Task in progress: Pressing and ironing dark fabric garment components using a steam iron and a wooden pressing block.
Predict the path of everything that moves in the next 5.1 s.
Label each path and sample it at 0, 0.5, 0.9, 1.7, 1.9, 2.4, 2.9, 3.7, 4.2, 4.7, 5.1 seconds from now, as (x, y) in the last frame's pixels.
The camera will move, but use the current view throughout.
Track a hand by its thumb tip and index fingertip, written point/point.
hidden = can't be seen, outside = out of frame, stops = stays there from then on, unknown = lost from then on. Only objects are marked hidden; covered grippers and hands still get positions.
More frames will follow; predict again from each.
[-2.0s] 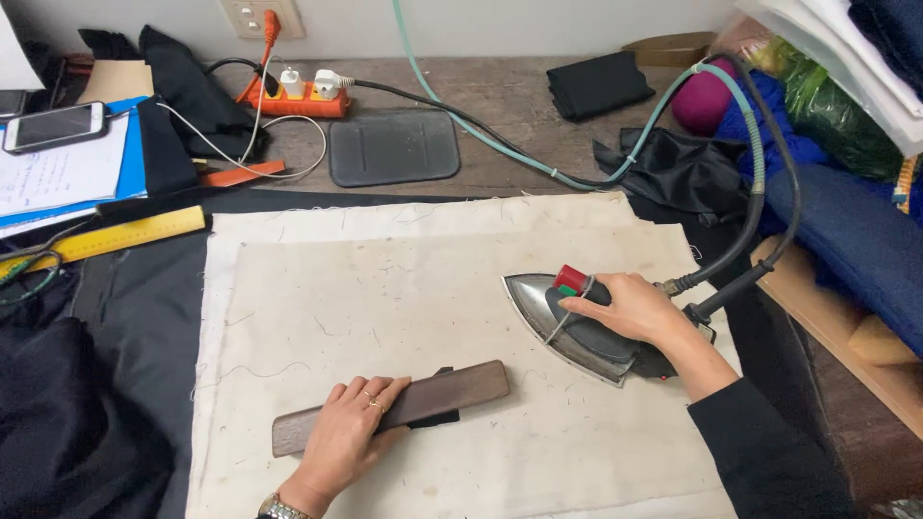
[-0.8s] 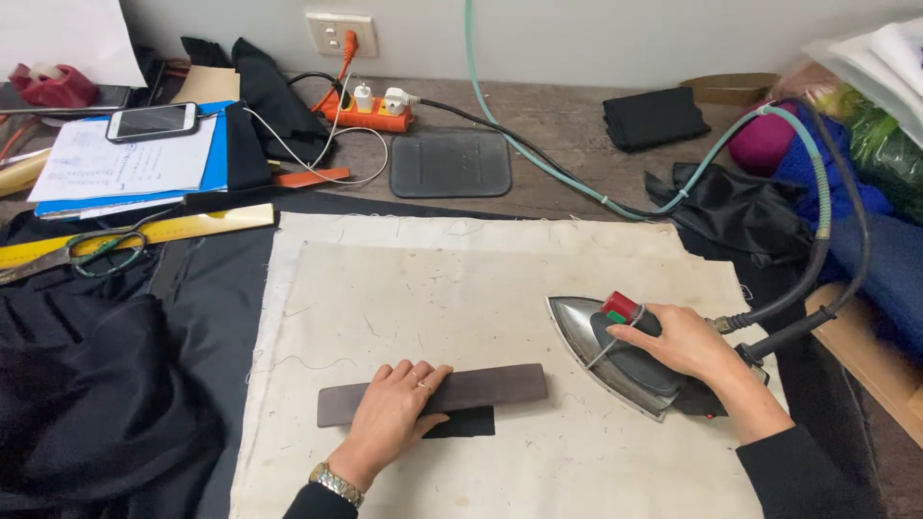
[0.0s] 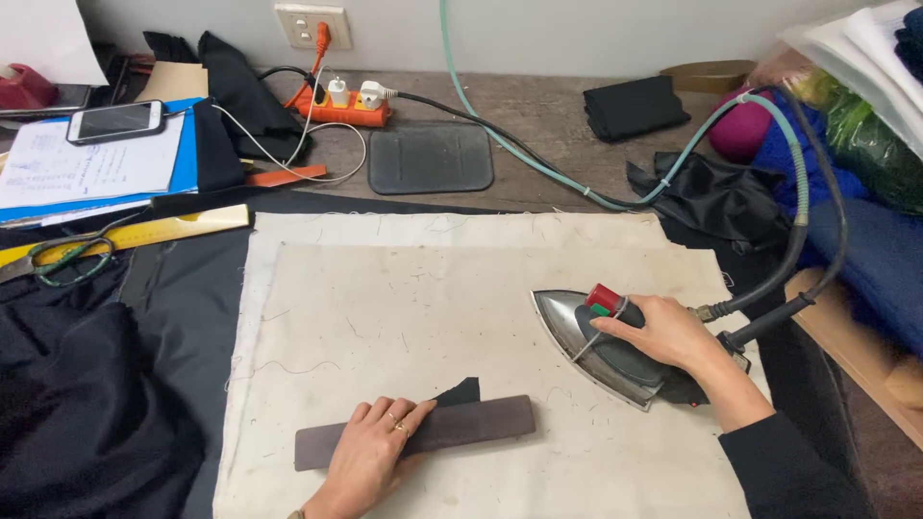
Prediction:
steam iron: (622, 349) (621, 348) (621, 348) (623, 350) (625, 350) (621, 348) (614, 334) (602, 333) (550, 296) (490, 222) (473, 215)
wooden pressing block: (415, 431) (410, 392) (413, 426) (412, 402) (412, 409) (376, 347) (309, 286) stops
small curved black fabric piece: (453, 394) (453, 394) (453, 394) (453, 394) (453, 394) (453, 394) (453, 394) (453, 394) (407, 389) (276, 235) (70, 177)
left hand: (412, 453)/(432, 400) (417, 417)/(421, 368) (401, 456)/(425, 399) (421, 431)/(417, 371) (418, 431)/(421, 384) (381, 369)/(384, 324) (350, 365)/(352, 332) (321, 354)/(323, 362) (397, 397)/(394, 355) (261, 261)/(258, 259) (65, 232)/(36, 212)
right hand: (594, 322)/(616, 327) (594, 321)/(616, 327) (593, 321)/(620, 329) (594, 320)/(618, 326) (594, 322)/(614, 323) (588, 332)/(613, 330) (582, 313)/(619, 316) (569, 314)/(605, 307) (518, 273)/(565, 263) (454, 189)/(505, 184) (441, 184)/(485, 187)

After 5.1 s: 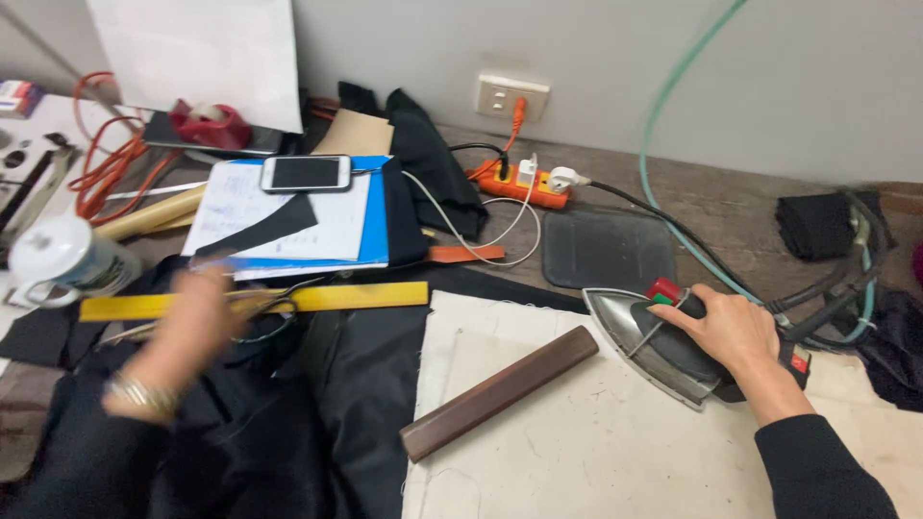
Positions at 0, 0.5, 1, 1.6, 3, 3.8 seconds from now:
steam iron: (681, 346) (678, 345) (650, 308) stops
wooden pressing block: (499, 392) (493, 382) (410, 294) (400, 300) stops
dark garment panel with black pocket: (216, 440) (216, 440) (216, 440) (216, 440) (494, 508) (466, 496)
left hand: (266, 299)/(242, 275) (465, 423)/(451, 380) (376, 330)/(365, 286) outside outside outside
right hand: (654, 309)/(694, 315) (658, 318)/(698, 296) (629, 278)/(665, 273) (510, 444)/(507, 426) outside outside

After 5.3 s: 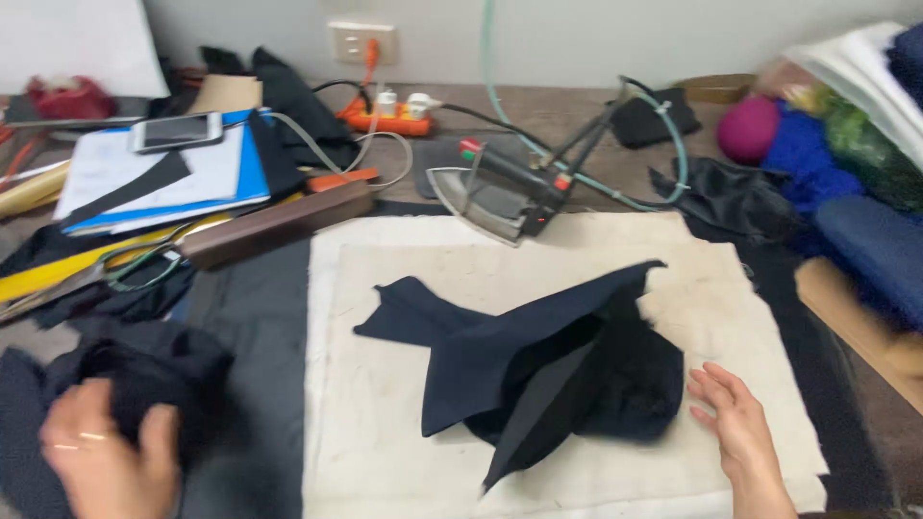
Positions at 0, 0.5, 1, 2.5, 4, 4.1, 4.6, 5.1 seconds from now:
steam iron: (498, 192) (498, 192) (498, 192) (498, 192) (522, 207) (539, 239) (578, 339) (598, 280)
dark garment panel with black pocket: (541, 368) (539, 364) (512, 369) (471, 383) (483, 330) stops
crumpled dark garment panel: (123, 396) (189, 371) stops
left hand: (165, 411)/(103, 382) (500, 412)/(459, 364) (289, 361)/(297, 314) (482, 348)/(457, 346) (489, 372)/(463, 341) (484, 362)/(463, 340) (486, 365)/(480, 368) (487, 361)/(478, 361)
right hand: (701, 380)/(702, 368) (656, 342)/(630, 322) (734, 344)/(736, 348) (575, 297)/(570, 304) (500, 177)/(524, 196) (521, 210)/(554, 228) (551, 320)/(583, 322) (568, 248)/(601, 267)

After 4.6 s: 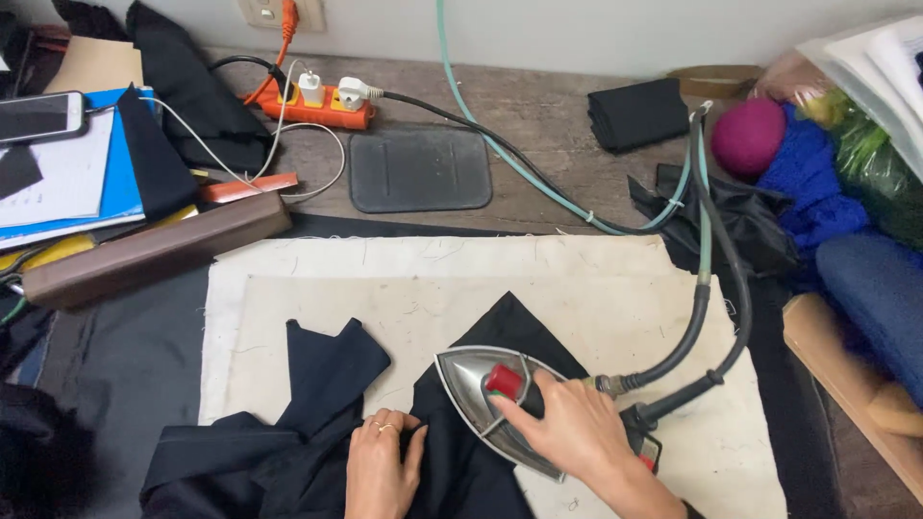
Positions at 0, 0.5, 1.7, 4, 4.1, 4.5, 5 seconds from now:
steam iron: (531, 411) (559, 340) (643, 315) (652, 314) stops
dark garment panel with black pocket: (389, 447) (389, 447) (399, 485) outside outside outside outside
blue padded sleeve board: (877, 296) (877, 296) (877, 296) hidden hidden hidden (577, 486)
left hand: (423, 430)/(415, 432) (422, 429)/(412, 427) (420, 419)/(424, 381) (219, 493)/(240, 455) outside unknown
right hand: (497, 399)/(537, 392) (523, 308)/(563, 324) (629, 285)/(664, 293) unknown

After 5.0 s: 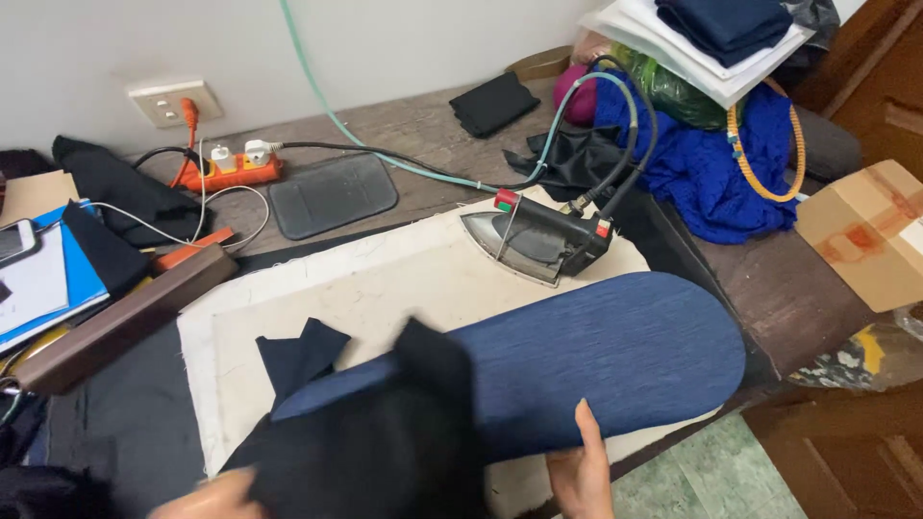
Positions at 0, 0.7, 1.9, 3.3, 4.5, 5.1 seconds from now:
dark garment panel with black pocket: (368, 440) (464, 412) (468, 391) (417, 408) (449, 455) (405, 514)
left hand: (282, 469)/(318, 464) (426, 369)/(438, 394) (431, 371)/(429, 343) outside (446, 463)/(455, 426) outside
right hand: (582, 407)/(568, 382) (793, 350)/(792, 355) (526, 326)/(536, 332) (423, 354)/(416, 360) (484, 379)/(495, 376) outside/(505, 481)

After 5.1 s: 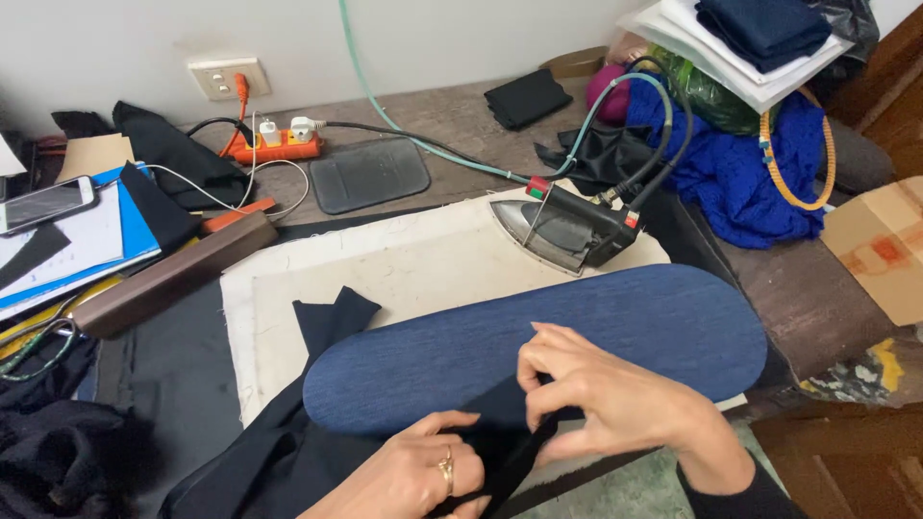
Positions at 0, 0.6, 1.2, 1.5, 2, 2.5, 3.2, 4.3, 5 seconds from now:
dark garment panel with black pocket: (447, 454) (379, 508) (352, 489) (325, 460) (524, 441) (414, 400) (397, 352) stops
left hand: (491, 490)/(451, 502) outside (406, 393)/(424, 402) (510, 309)/(509, 317) (267, 332)/(244, 340) (283, 369)/(247, 385) (379, 365)/(384, 317) (572, 377)/(550, 317) (497, 340)/(495, 318)
right hand: (535, 470)/(539, 435) (596, 464)/(568, 471) (599, 501)/(579, 469) (749, 516)/(733, 468) (698, 445)/(694, 428) (558, 337)/(594, 358) (568, 319)/(570, 299) (578, 238)/(573, 212) (541, 201)/(560, 217)

